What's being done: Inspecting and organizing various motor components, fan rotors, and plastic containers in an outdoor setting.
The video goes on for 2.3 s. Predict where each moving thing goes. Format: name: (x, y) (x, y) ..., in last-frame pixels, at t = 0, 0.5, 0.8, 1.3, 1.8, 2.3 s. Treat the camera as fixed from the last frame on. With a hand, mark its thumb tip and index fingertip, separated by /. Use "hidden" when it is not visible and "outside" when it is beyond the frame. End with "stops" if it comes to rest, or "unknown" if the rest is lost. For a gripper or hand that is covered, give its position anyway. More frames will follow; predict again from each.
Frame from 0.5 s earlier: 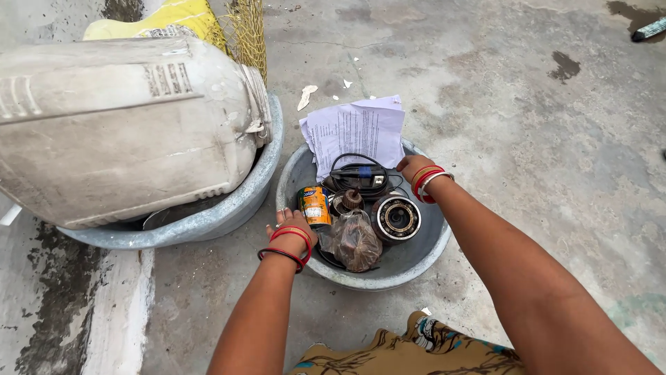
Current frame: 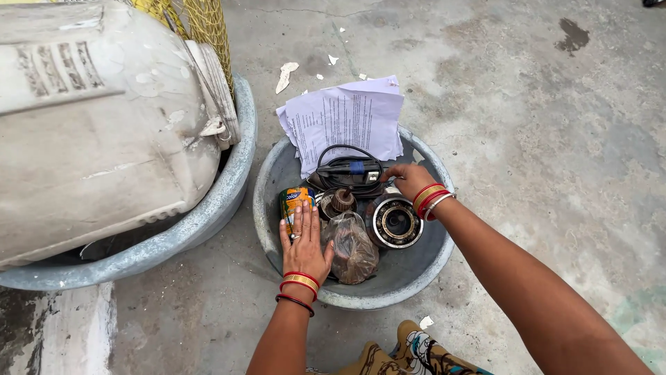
clear plastic bag of brown parts: (352, 248) (352, 248) (355, 254) (359, 252) (366, 251) (339, 234)
left hand: (331, 242)/(312, 206) (334, 247)/(336, 217) (333, 252)/(337, 221) (343, 233)/(336, 205) (358, 234)/(358, 214) (390, 252)/(386, 208)
right hand: (399, 184)/(383, 180) (366, 211)/(352, 203) (355, 220)/(345, 217) (435, 171)/(423, 162) (450, 203)/(456, 192) (441, 193)/(440, 177)

